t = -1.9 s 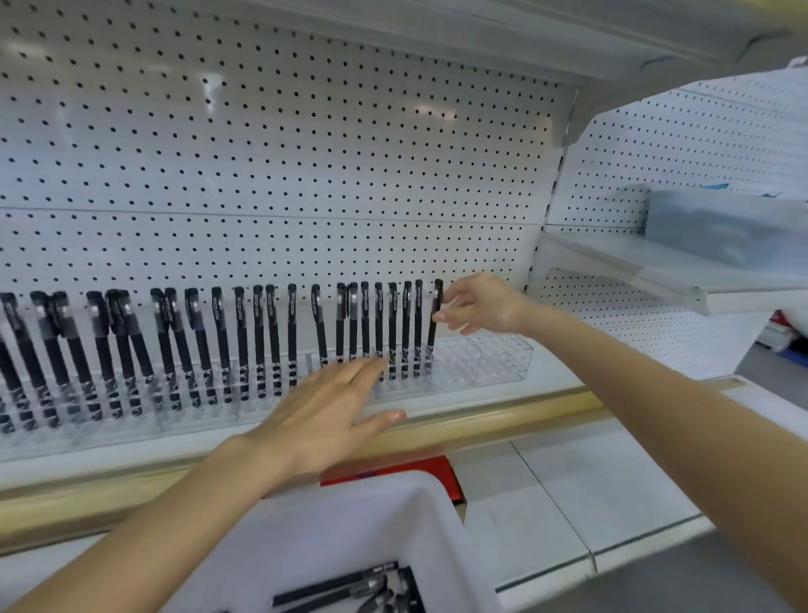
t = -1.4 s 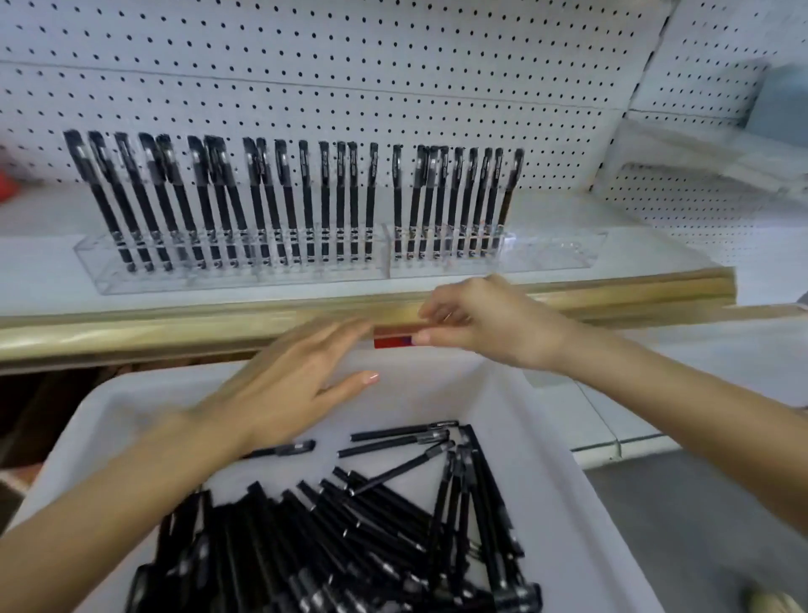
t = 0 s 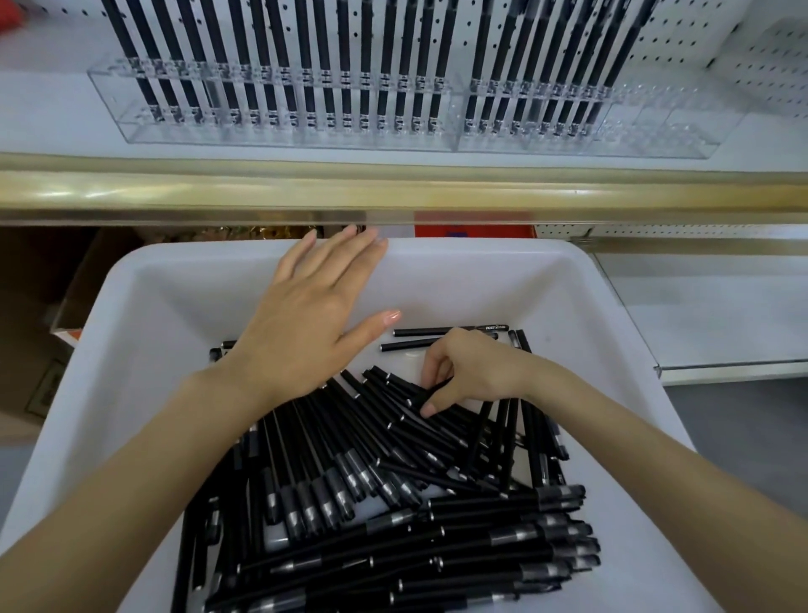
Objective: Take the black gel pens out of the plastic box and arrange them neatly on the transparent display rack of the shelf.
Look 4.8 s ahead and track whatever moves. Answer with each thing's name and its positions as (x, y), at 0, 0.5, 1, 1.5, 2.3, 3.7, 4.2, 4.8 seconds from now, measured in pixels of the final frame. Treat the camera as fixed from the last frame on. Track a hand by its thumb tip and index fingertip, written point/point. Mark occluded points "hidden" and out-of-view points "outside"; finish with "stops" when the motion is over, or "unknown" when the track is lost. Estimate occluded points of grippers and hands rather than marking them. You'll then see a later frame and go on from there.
black gel pen: (448, 383) (442, 362) (447, 346) (449, 329) (701, 73) (662, 38) (642, 54) (642, 54)
left hand: (397, 306)/(380, 239) (389, 285)/(391, 247) (397, 300)/(407, 301) (415, 317)/(413, 324) (576, 174)/(590, 164) (629, 96)/(582, 51) (544, 99)/(523, 67) (508, 104)/(491, 86)
right hand: (417, 413)/(422, 389) (413, 377)/(419, 379) (406, 348)/(396, 348) (410, 339)/(395, 334) (730, 45)/(709, 67) (645, 29)/(665, 31) outside outside

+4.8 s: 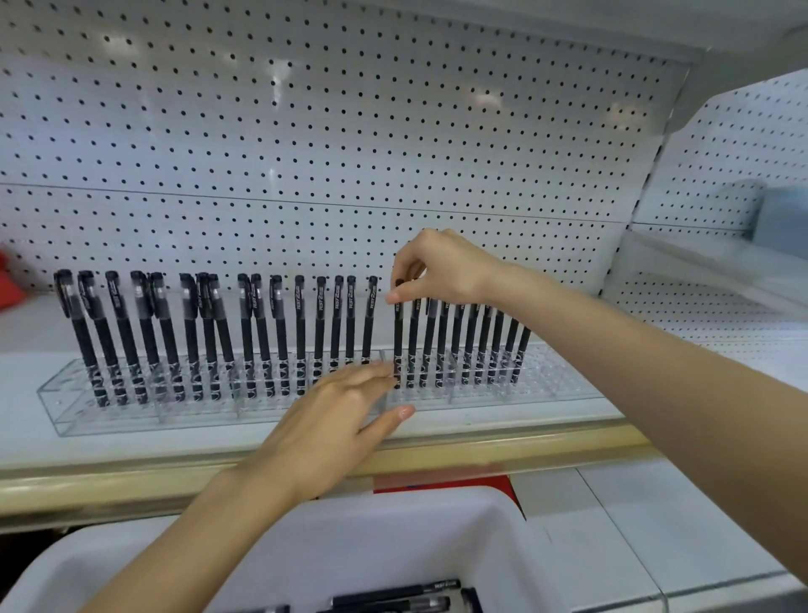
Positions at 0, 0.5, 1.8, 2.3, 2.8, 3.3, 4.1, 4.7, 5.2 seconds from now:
black gel pen: hidden hidden outside outside outside outside (517, 434) (603, 325) (555, 310)
left hand: (410, 407)/(406, 368) (413, 407)/(410, 365) (279, 612)/(281, 520) (277, 605)/(287, 518) (280, 605)/(288, 517) (272, 600)/(289, 524) (469, 478)/(480, 485) (595, 384)/(581, 352) (526, 401)/(480, 390)
right hand: (382, 299)/(398, 295) (395, 298)/(402, 293) outside outside outside outside (563, 404)/(543, 401) (619, 287)/(611, 296) (558, 291)/(580, 287)

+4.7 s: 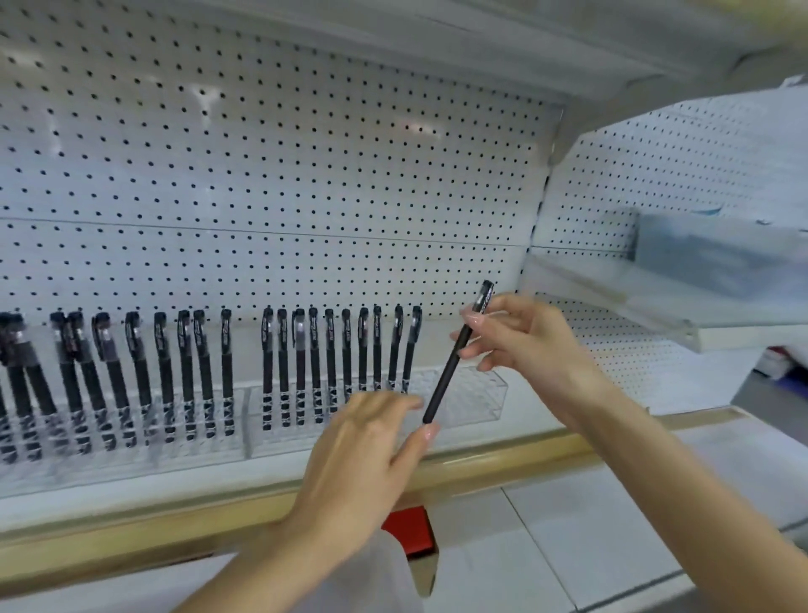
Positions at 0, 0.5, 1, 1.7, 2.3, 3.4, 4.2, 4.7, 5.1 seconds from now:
black gel pen: (457, 353) (431, 336) (423, 355) stops
black gel pen: hidden hidden hidden outside outside outside (444, 353) (450, 323) (447, 330)
left hand: (440, 415)/(438, 381) (389, 435)/(357, 424) (392, 446)/(360, 437) (245, 555)/(280, 444) outside/(100, 591) outside/(109, 587) (382, 459)/(380, 398) (404, 451)/(394, 381) (408, 448)/(396, 377)
right hand: (468, 314)/(468, 323) (432, 317)/(450, 313) (420, 342)/(440, 338) (315, 504)/(334, 493) outside outside (451, 332)/(456, 332) (447, 309)/(457, 307) (446, 320)/(447, 315)

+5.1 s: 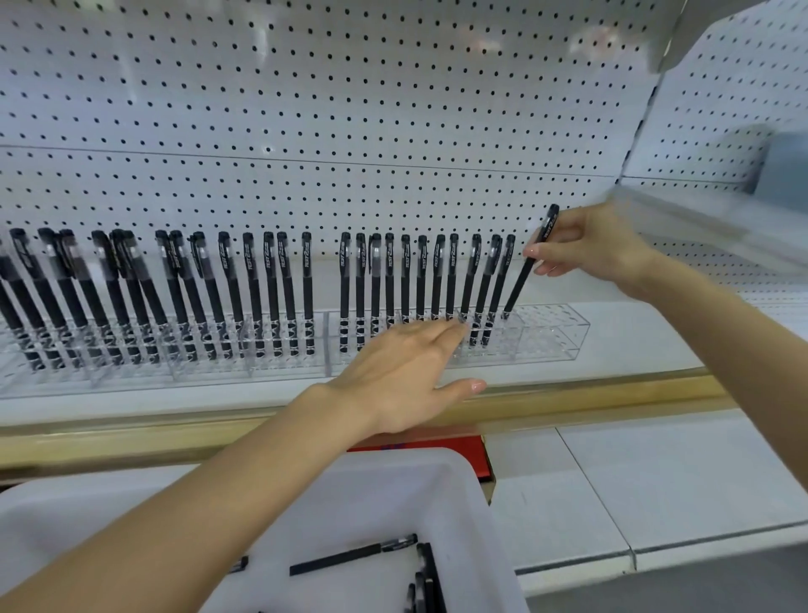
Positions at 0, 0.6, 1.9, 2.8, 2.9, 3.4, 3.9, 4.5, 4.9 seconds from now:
black gel pen: (530, 262) (510, 290) stops
black gel pen: hidden hidden outside outside outside (242, 580) (480, 394) (589, 255) (565, 251)
left hand: (486, 378)/(472, 309) (488, 379)/(474, 312) (270, 542)/(291, 435) (207, 585)/(223, 479) (203, 588)/(223, 479) (208, 552)/(214, 566) (400, 415)/(413, 458) (509, 345)/(495, 297) (486, 374)/(469, 300)
right hand: (527, 251)/(528, 248) (505, 285)/(506, 279) (332, 517)/(340, 487) outside outside (221, 584)/(263, 570) (511, 386)/(502, 384) (600, 237)/(592, 229) (572, 230)/(564, 228)

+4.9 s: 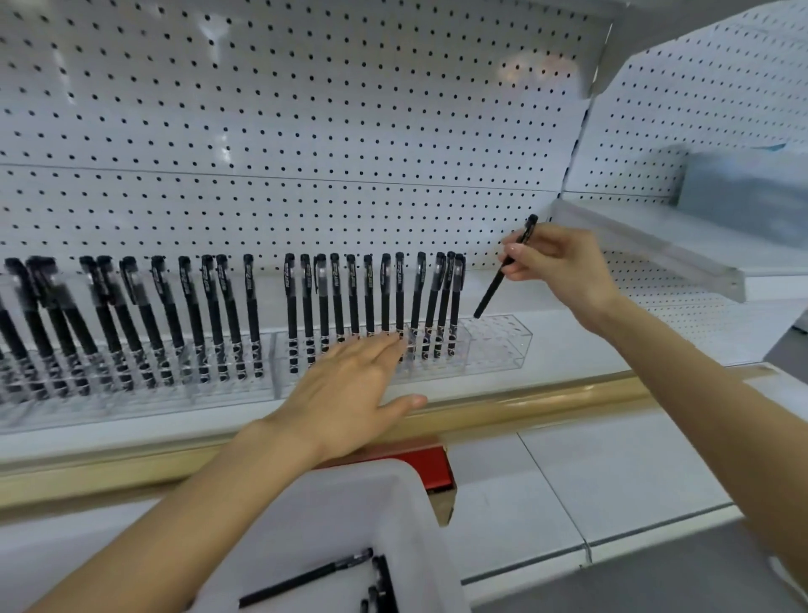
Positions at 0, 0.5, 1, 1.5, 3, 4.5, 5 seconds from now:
black gel pen: (505, 267) (470, 303) (468, 303) (469, 303) hidden (469, 304) (469, 304)
black gel pen: hidden hidden hidden hidden hidden outside (387, 436)
left hand: (431, 390)/(415, 317) (432, 389)/(415, 318) (432, 390)/(415, 318) (430, 392)/(413, 322) outside (69, 574)/(124, 562) (315, 447)/(317, 446)
right hand: (509, 247)/(502, 245) (465, 291)/(470, 297) (455, 266)/(448, 251) (455, 270)/(452, 256) outside outside (399, 447)/(415, 462)

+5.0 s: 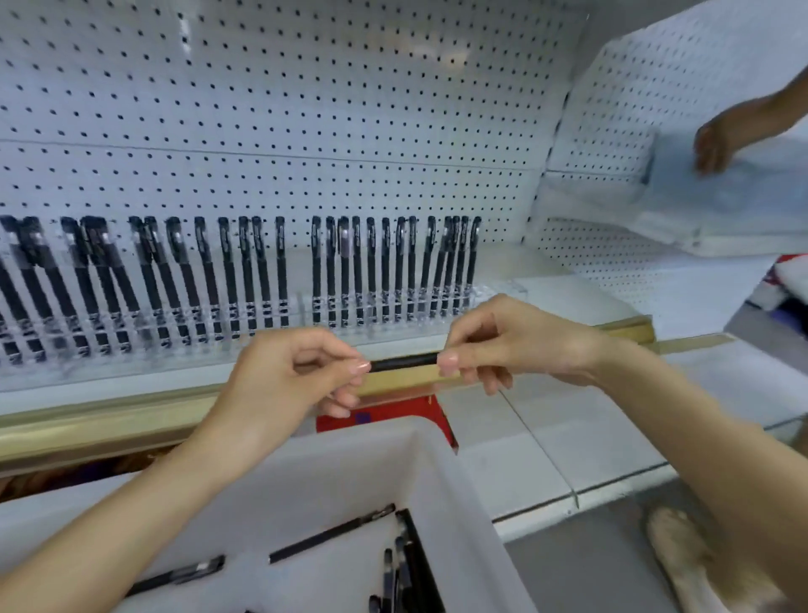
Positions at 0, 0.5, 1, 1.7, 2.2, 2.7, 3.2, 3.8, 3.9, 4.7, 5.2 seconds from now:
black gel pen: (423, 359) (515, 271) (504, 240) (485, 263) stops
black gel pen: hidden hidden hidden hidden hidden hidden outside outside outside (318, 504) (446, 401)
left hand: (362, 369)/(365, 368) (506, 316)/(486, 317) (476, 320)/(454, 276) (481, 325)/(457, 278) (460, 346)/(446, 277) (263, 485)/(276, 399) (228, 535)/(244, 443) (217, 530)/(243, 444) (217, 526)/(244, 443) (274, 508)/(266, 526) (375, 430)/(384, 436)
right hand: (435, 364)/(448, 378) (524, 235)/(509, 250) (508, 224)/(506, 226) (483, 255)/(482, 255) (473, 272)/(502, 278) (311, 523)/(322, 469) outside outside outside (307, 521)/(345, 532) (465, 397)/(462, 398)

